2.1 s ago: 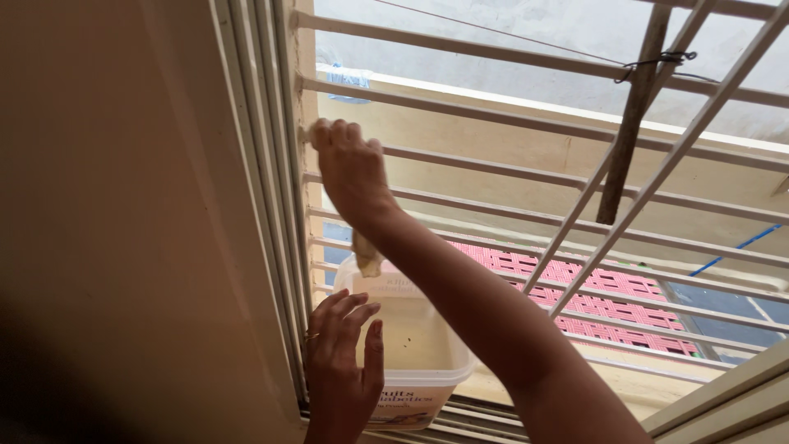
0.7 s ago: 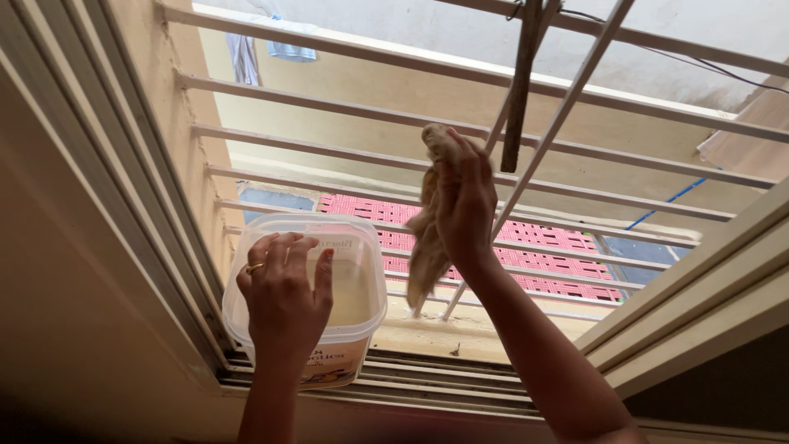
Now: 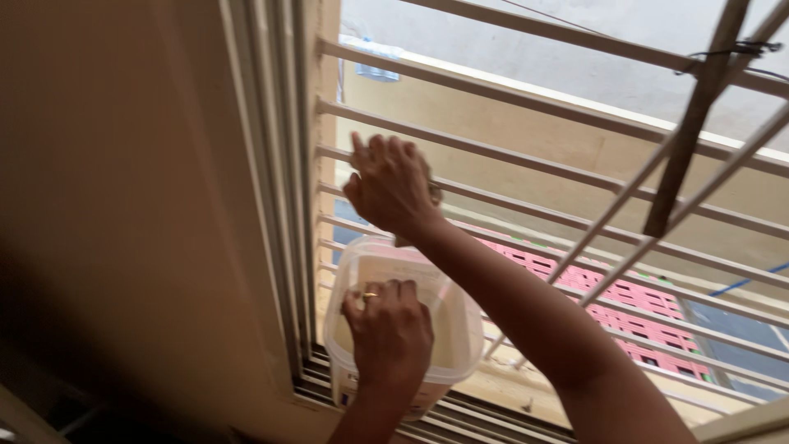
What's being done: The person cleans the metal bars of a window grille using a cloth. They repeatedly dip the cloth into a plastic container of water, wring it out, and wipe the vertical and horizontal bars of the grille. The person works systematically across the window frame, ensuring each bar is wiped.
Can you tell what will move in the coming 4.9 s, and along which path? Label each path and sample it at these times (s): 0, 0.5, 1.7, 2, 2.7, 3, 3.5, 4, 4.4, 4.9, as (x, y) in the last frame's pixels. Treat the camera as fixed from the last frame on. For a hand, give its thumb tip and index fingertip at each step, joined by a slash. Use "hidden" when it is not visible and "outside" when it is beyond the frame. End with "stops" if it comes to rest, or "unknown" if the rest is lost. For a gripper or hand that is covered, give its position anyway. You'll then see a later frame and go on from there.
beige cleaning cloth: (427, 192) (365, 235) (481, 229) (374, 242) (465, 275) (475, 289) (438, 336) (431, 334) (433, 302) (421, 320)
left hand: (416, 301)/(407, 289) (411, 305)/(403, 293) (411, 309)/(399, 300) (419, 303)/(407, 297) (412, 312)/(400, 312) (407, 313)/(398, 302) (383, 291)/(389, 277) (402, 308)/(393, 275) (417, 310)/(397, 264) (383, 296)/(382, 269)
right hand: (354, 173)/(359, 141) (333, 159)/(336, 148) (437, 205)/(432, 187) (324, 207)/(308, 187) (500, 250)/(504, 238) (521, 258)/(515, 235) (376, 332)/(361, 312) (393, 315)/(374, 302) (426, 272)/(412, 263) (396, 297)/(384, 292)

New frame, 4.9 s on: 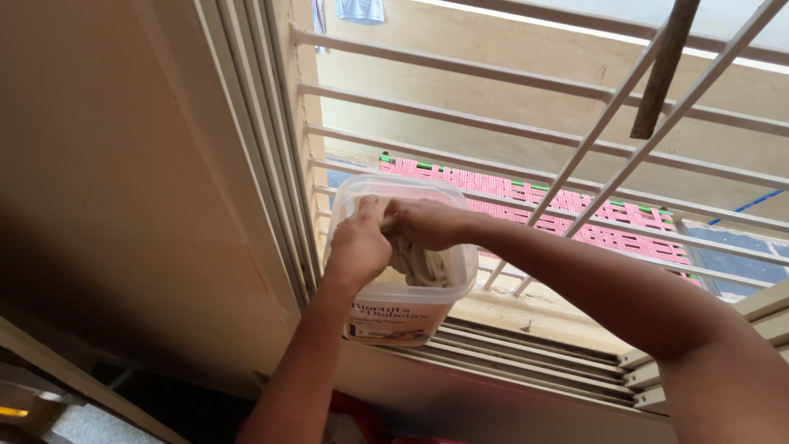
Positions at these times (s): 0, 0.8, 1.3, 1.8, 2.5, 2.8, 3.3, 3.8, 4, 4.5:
beige cleaning cloth: (417, 255) (423, 218) (427, 191) (427, 209) (411, 214) (409, 218) (402, 228) (444, 196) (453, 120) (299, 107)
left hand: (378, 234)/(375, 209) (432, 241)/(375, 176) (408, 195)/(422, 195) (421, 156)/(421, 172) (417, 163)/(432, 163) (397, 164)/(411, 168) (378, 170)/(382, 163) (398, 182)/(396, 189) (404, 198)/(392, 192) (411, 233)/(395, 212)
right hand: (391, 236)/(380, 233) (426, 200)/(410, 180) (447, 174)/(432, 161) (413, 197)/(393, 194) (385, 243)/(385, 231) (380, 248)/(391, 242) (384, 249)/(397, 239) (441, 191)/(445, 148) (439, 115)/(469, 65) (307, 104)/(294, 63)

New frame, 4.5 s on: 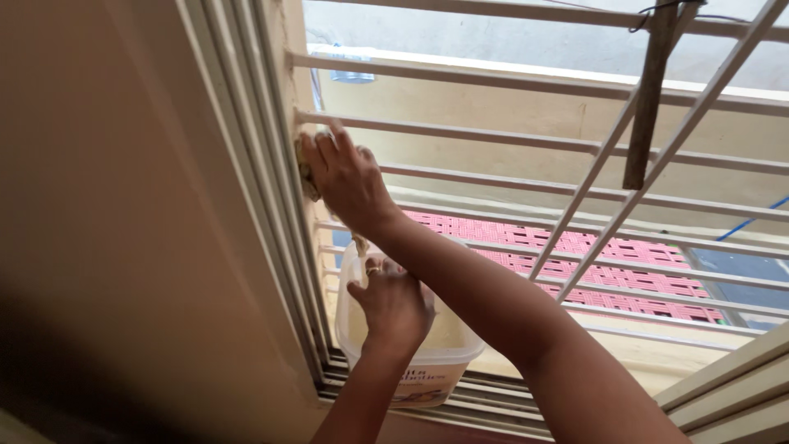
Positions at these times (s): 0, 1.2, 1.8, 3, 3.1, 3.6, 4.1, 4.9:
beige cleaning cloth: (313, 173) (507, 227) (357, 197) (527, 240) (539, 189) (578, 136) (529, 131) (342, 98)
left hand: (424, 287)/(408, 265) (431, 299)/(407, 299) (427, 305)/(408, 306) (535, 192)/(507, 175) (539, 148)/(504, 128) (604, 115)/(590, 90) (541, 124)/(525, 88) (351, 117)/(325, 97)
right hand: (320, 168)/(308, 134) (447, 240)/(450, 203) (339, 216)/(341, 185) (582, 242)/(572, 215) (640, 207)/(632, 196) (616, 151)/(618, 140) (606, 166)/(604, 157) (604, 162)/(595, 168)

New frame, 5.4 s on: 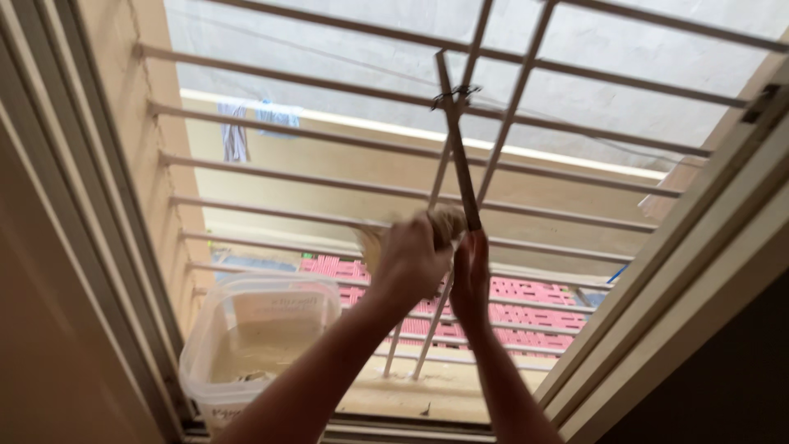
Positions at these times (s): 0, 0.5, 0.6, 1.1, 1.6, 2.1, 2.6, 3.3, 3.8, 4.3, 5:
beige cleaning cloth: (425, 232) (502, 275) (518, 223) (467, 213) (477, 159) (525, 139) (613, 161) (457, 171) (333, 112) (172, 75) (423, 128)
left hand: (445, 245)/(450, 239) (428, 179)/(384, 133) (450, 161)/(403, 95) (439, 164)/(418, 99) (444, 154)/(417, 100) (460, 155)/(419, 106) (456, 149)/(422, 105) (415, 148)/(410, 113) (251, 185)/(234, 134) (264, 205)/(256, 184) (243, 215)/(238, 173)
right hand: (465, 244)/(468, 219) (504, 266)/(525, 255) (518, 212)/(546, 205) (455, 221)/(449, 195) (468, 179)/(462, 141) (499, 164)/(527, 111) (600, 164)/(600, 141) (489, 136)/(467, 128) (322, 104)/(336, 75) (175, 107)/(147, 60) (415, 141)/(426, 99)

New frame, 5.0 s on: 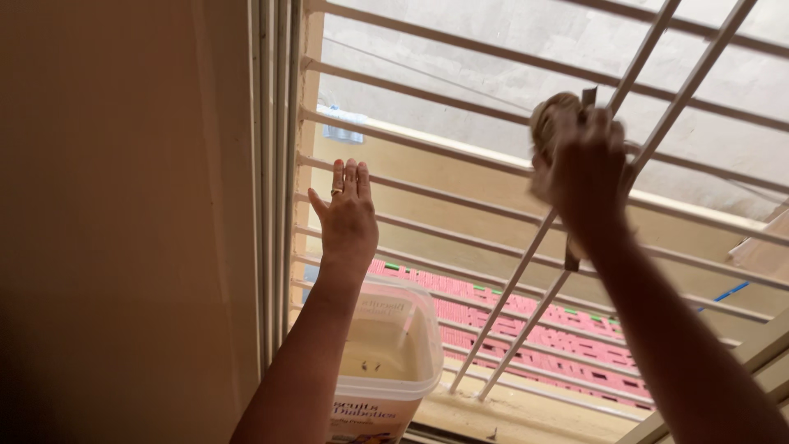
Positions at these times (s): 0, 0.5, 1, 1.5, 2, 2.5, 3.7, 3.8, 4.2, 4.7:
beige cleaning cloth: (555, 142) (485, 179) (318, 103) (393, 179) (440, 295) (386, 317) (385, 360) (379, 344) (420, 288) (376, 374)
left hand: (355, 204)/(358, 163) (357, 200)/(358, 162) (375, 225)/(368, 198) (380, 314)/(369, 287) (383, 313)/(367, 296) (318, 291)/(319, 281) (355, 307)/(343, 294) (368, 309)/(348, 295) (398, 330)/(400, 308) (357, 318)/(371, 284)
right hand: (542, 154)/(566, 113) (467, 152)/(494, 143) (321, 135)/(314, 99) (400, 197)/(395, 167) (460, 282)/(441, 277) (385, 286)/(374, 291) (366, 350)/(352, 348) (375, 322)/(360, 316) (447, 226)/(428, 213) (371, 376)/(371, 379)

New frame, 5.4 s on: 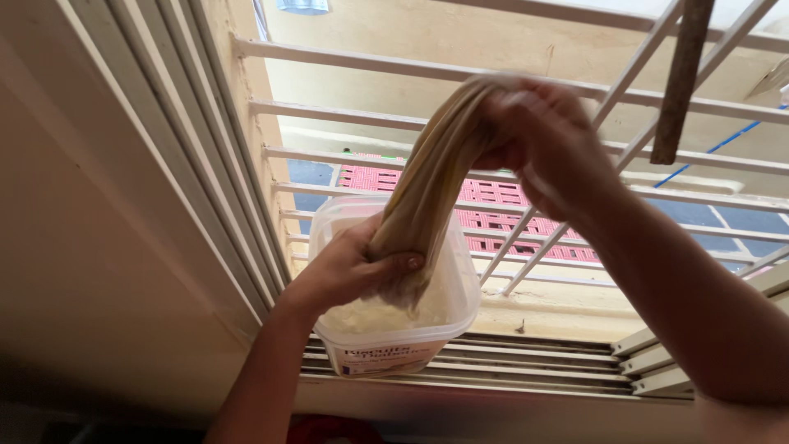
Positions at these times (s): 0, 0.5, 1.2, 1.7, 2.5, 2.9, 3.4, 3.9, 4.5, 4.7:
beige cleaning cloth: (429, 191) (396, 203) (399, 215) (401, 210) (390, 180) (406, 208) (455, 100) (290, 107) (449, 126) (505, 144)
left hand: (415, 257)/(416, 233) (415, 176)/(399, 166) (407, 155)/(417, 171) (422, 180)/(435, 178) (395, 155)/(397, 183) (370, 156)/(391, 170) (388, 252)/(361, 235) (394, 273)/(368, 259) stops
right hand: (495, 101)/(474, 107) (429, 195)/(410, 194) (421, 186)/(375, 218) (382, 256)/(369, 243) (361, 246)/(370, 220) (410, 236)/(405, 199) (450, 108)/(476, 78) (301, 110)/(265, 72) (455, 126)/(455, 113) (509, 165)/(513, 134)

